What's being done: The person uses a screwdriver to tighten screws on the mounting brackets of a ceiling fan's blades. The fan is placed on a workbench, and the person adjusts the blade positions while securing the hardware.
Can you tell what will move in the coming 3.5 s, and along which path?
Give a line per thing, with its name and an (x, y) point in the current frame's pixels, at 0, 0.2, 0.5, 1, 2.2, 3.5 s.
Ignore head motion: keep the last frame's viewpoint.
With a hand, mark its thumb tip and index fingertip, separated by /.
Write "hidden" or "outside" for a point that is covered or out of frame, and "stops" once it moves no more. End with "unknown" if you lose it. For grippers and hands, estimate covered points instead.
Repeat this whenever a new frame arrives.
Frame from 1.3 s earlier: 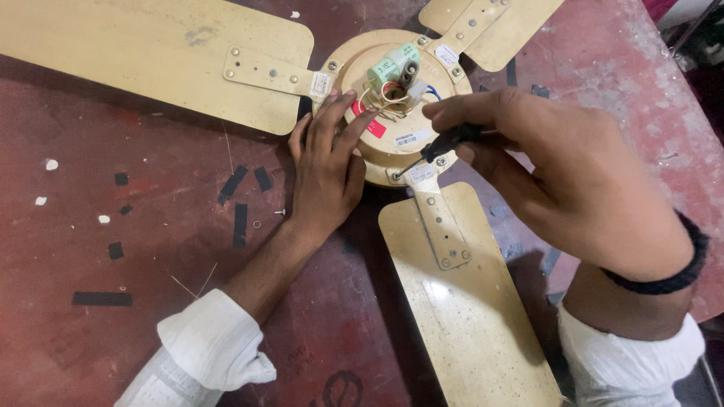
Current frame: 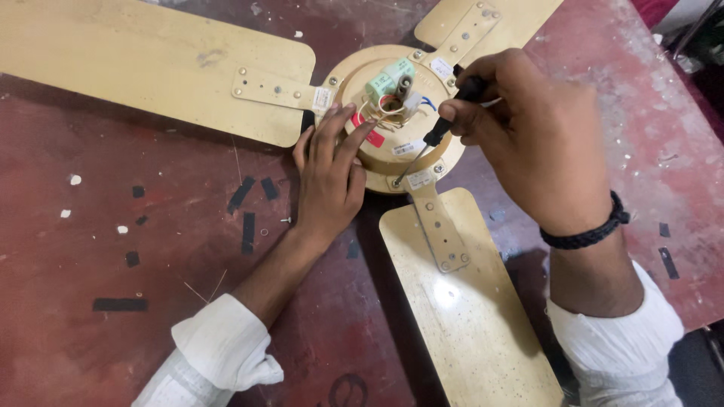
black-handled screwdriver: (438, 132) (456, 122) (467, 135) (454, 147) (295, 209) (289, 212)
left hand: (353, 162)/(367, 120) (351, 162)/(365, 121) (379, 177)/(380, 163) (391, 181)/(382, 181) (283, 251)/(274, 256) (282, 298)/(262, 320)
right hand: (445, 104)/(471, 81) (496, 81)/(522, 74) (532, 81)/(532, 88) (499, 108)/(498, 132) (330, 185)/(339, 133) (568, 235)/(572, 169)

